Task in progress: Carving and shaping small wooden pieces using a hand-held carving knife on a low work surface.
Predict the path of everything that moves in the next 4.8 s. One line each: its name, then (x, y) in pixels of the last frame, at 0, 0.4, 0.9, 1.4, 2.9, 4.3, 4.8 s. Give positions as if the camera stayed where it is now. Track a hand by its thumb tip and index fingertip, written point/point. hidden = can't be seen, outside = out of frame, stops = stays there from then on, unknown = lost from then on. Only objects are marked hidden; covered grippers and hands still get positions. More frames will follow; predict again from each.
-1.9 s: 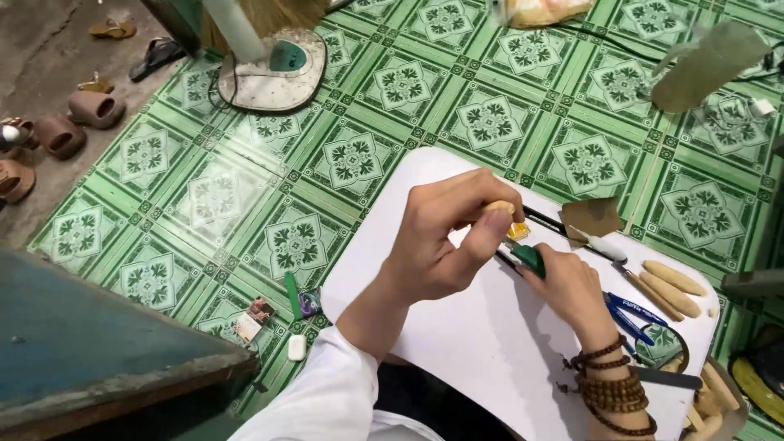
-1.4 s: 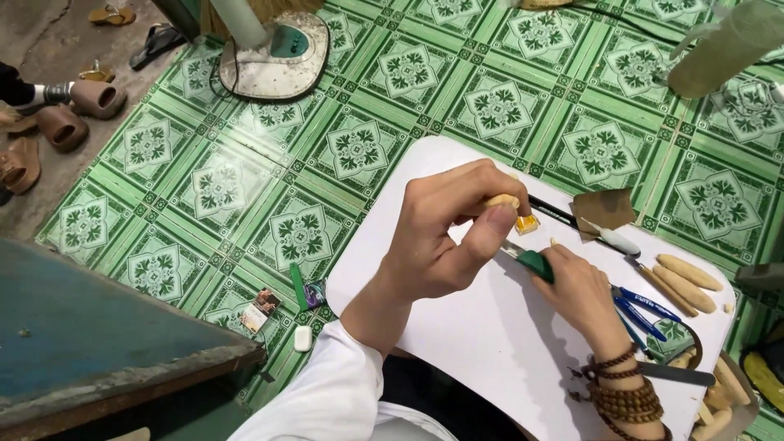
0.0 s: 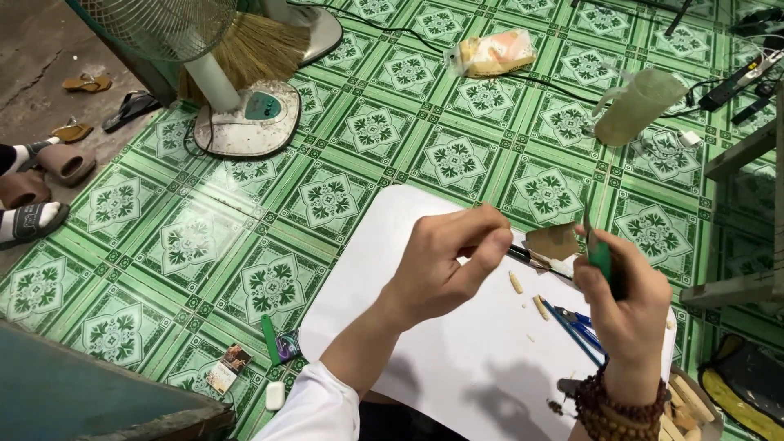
green-handled carving knife: (597, 249) (562, 297) (561, 297) (562, 303) (589, 307) (565, 306) (625, 303)
small pale wooden piece: hidden (530, 242) (542, 259) (536, 254) (522, 256) (542, 264) (527, 270)
left hand: (506, 233)/(504, 248) (525, 270)/(556, 230) (542, 293)/(557, 250) (542, 296)/(560, 246) (534, 284)/(565, 227) (545, 301)/(571, 262) (550, 291)/(558, 269)
right hand: (586, 272)/(582, 236) (546, 315)/(563, 279) (540, 301)/(566, 277) (538, 307)/(571, 281) (568, 322)/(589, 288) (545, 312)/(577, 282) (590, 300)/(633, 280)

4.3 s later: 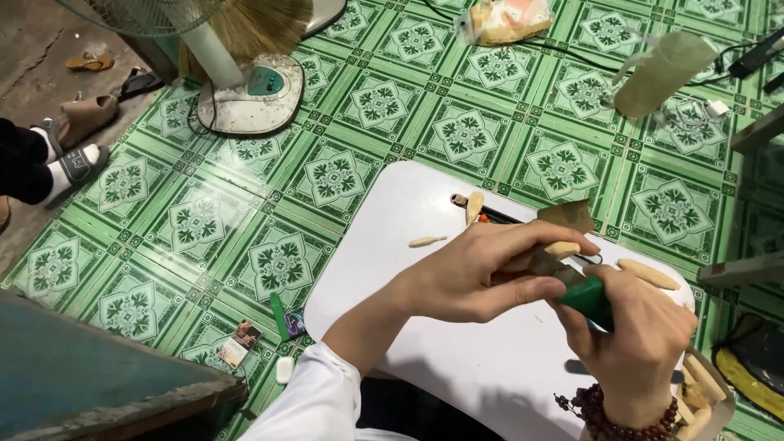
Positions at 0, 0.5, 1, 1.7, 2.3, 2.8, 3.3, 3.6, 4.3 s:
green-handled carving knife: (581, 293) (647, 291) (609, 295) (594, 297) (613, 278) (598, 279) (600, 278) (593, 276) (590, 277)
small pale wooden piece: (557, 250) (540, 257) (541, 249) (567, 265) (566, 231) (580, 233) stops
left hand: (559, 289)/(590, 248) (565, 279)/(575, 255) (558, 297)/(587, 233) (563, 298)/(583, 257) (555, 247)/(598, 210) (571, 264)/(593, 221) (568, 270)/(596, 202) (572, 264)/(593, 216) (568, 268)/(592, 202)
right hand: (559, 299)/(594, 268) (609, 287)/(656, 265) (590, 314)/(608, 266) (581, 308)/(597, 264) (587, 289)/(613, 256) (580, 285)/(617, 257) (578, 284)/(605, 252) (575, 283)/(610, 253) (567, 285)/(599, 251)

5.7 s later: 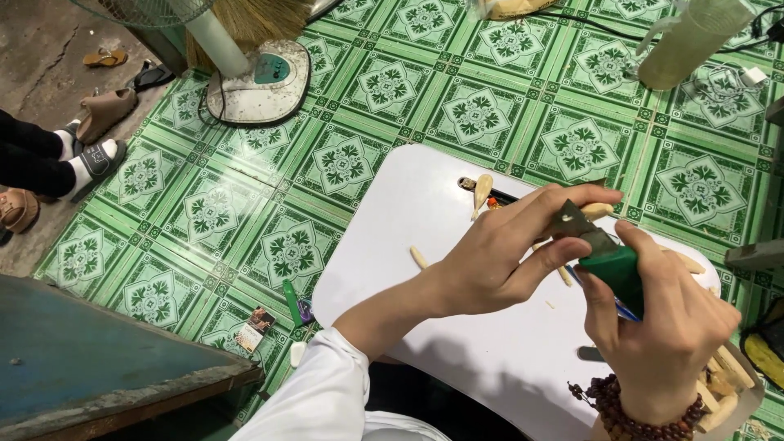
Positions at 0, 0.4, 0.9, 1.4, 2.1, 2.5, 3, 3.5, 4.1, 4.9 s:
green-handled carving knife: (608, 260) (655, 251) (619, 264) (617, 274) (621, 274) (628, 276) (610, 282) (615, 277) (613, 275) (600, 258)
small pale wooden piece: (592, 212) (556, 209) (576, 209) (590, 235) (561, 243) (559, 240) (567, 243) (562, 238) (584, 238) (573, 220)
left hand: (580, 243)/(602, 203) (581, 229)/(578, 196) (581, 257)/(602, 167) (579, 276)/(614, 219) (580, 275)/(569, 251) (583, 287)/(561, 258) (573, 290)/(563, 252) (585, 295)/(565, 250) (584, 284)/(581, 236) (571, 274)/(565, 229)
right hand: (587, 266)/(624, 225) (626, 254)/(683, 215) (598, 270)/(626, 226) (597, 288)/(626, 233) (603, 290)/(632, 236) (610, 292)/(627, 243) (592, 293)/(614, 249) (599, 293)/(614, 246) (594, 288)/(617, 244) (584, 274)/(605, 236)

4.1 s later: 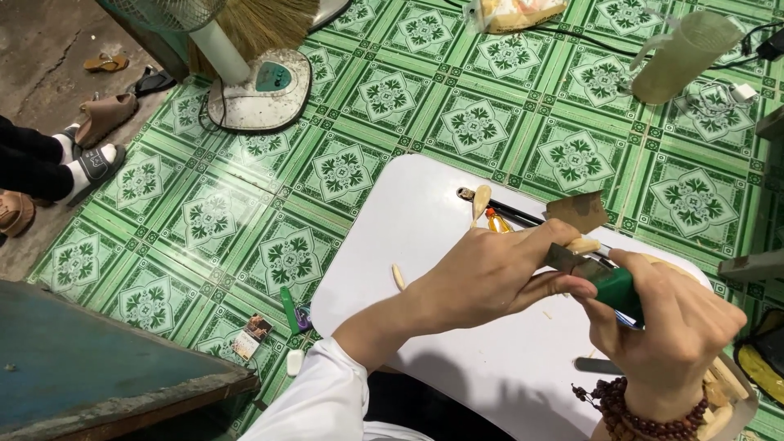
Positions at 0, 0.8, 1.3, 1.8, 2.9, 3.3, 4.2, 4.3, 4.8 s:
green-handled carving knife: (609, 283) (597, 266) (602, 274) (599, 264) (606, 272) (640, 275) (644, 267) (630, 265) (610, 264)
small pale wooden piece: (581, 246) (570, 229) (574, 237) (569, 229) (581, 231) (570, 237) (557, 207) (566, 211) (589, 208)
left hand: (581, 292)/(578, 245) (569, 282)/(563, 238) (567, 278)/(557, 244) (566, 266)/(552, 239) (573, 268)/(583, 219) (581, 271)/(571, 235) (577, 242)/(557, 200) (579, 252)/(575, 199) (584, 240)/(595, 189)
right hand: (591, 295)/(613, 253) (581, 281)/(601, 245) (577, 287)/(613, 254) (580, 276)/(618, 246) (587, 286)/(619, 251) (610, 279)/(650, 252) (608, 261)/(655, 239) (602, 265)/(630, 241) (589, 268)/(625, 236)

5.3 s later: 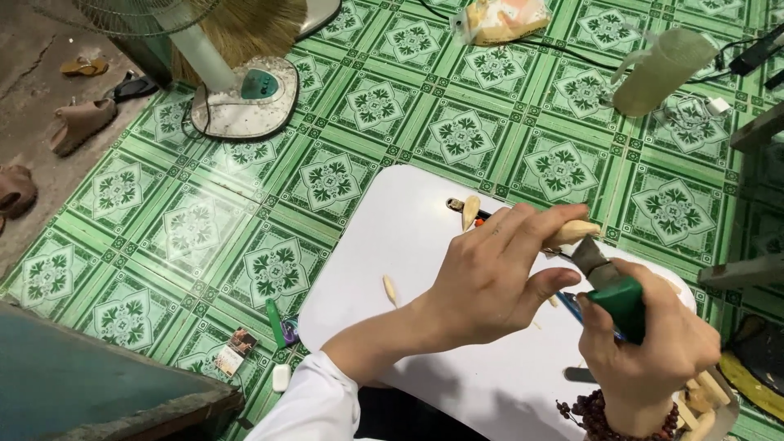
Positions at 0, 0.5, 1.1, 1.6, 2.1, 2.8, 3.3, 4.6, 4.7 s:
green-handled carving knife: (615, 294) (604, 291) (603, 300) (599, 295) (599, 292) (655, 295) (598, 302) (625, 304) (609, 303)
small pale wooden piece: (571, 232) (588, 246) (580, 262) (579, 254) (579, 256) (564, 255) (560, 277) (568, 266) (563, 268)
left hand: (575, 274)/(578, 209) (573, 282)/(578, 230) (566, 294)/(570, 254) (563, 290)/(575, 242) (572, 285)/(575, 249) (561, 273)/(591, 232) (575, 323)/(567, 270) (562, 288)/(587, 262) (559, 303)/(584, 262)
right hand: (595, 300)/(620, 265) (585, 299)/(610, 262) (579, 307)/(616, 267) (581, 306)/(606, 268) (578, 302)/(617, 262) (624, 305)/(652, 266) (577, 317)/(602, 287) (602, 318)/(626, 274) (591, 318)/(611, 275)

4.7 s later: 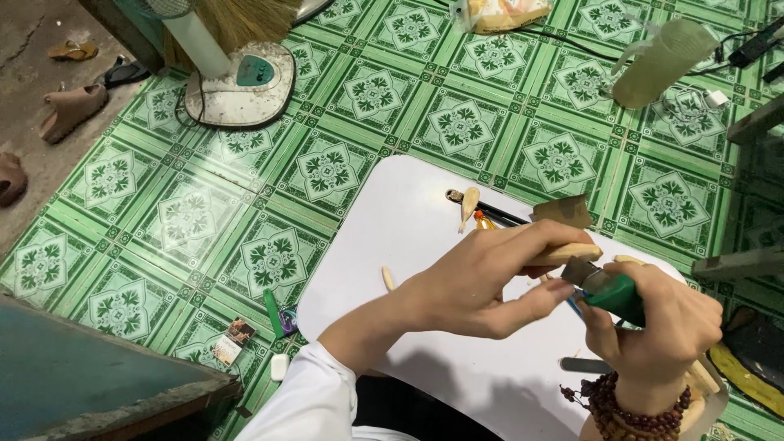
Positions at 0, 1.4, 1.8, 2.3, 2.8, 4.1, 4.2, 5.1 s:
green-handled carving knife: (610, 290) (610, 298) (671, 310) (608, 296) (606, 292) (629, 301) (630, 304) (604, 284)
small pale wooden piece: (567, 255) (580, 265) (558, 257) (570, 258) (574, 255) (559, 265) (557, 254) (553, 252)
left hand: (563, 289)/(589, 248) (582, 305)/(578, 258) (577, 285)/(553, 265) (579, 304)/(576, 264) (577, 297)/(579, 254) (568, 285)/(558, 261) (582, 313)/(566, 262) (570, 288)/(547, 255)
right hand: (592, 305)/(612, 263) (594, 313)/(614, 265) (634, 319)/(682, 267) (588, 314)/(602, 268) (579, 307)/(609, 256) (599, 316)/(641, 261) (603, 323)/(631, 265) (582, 296)/(611, 244)

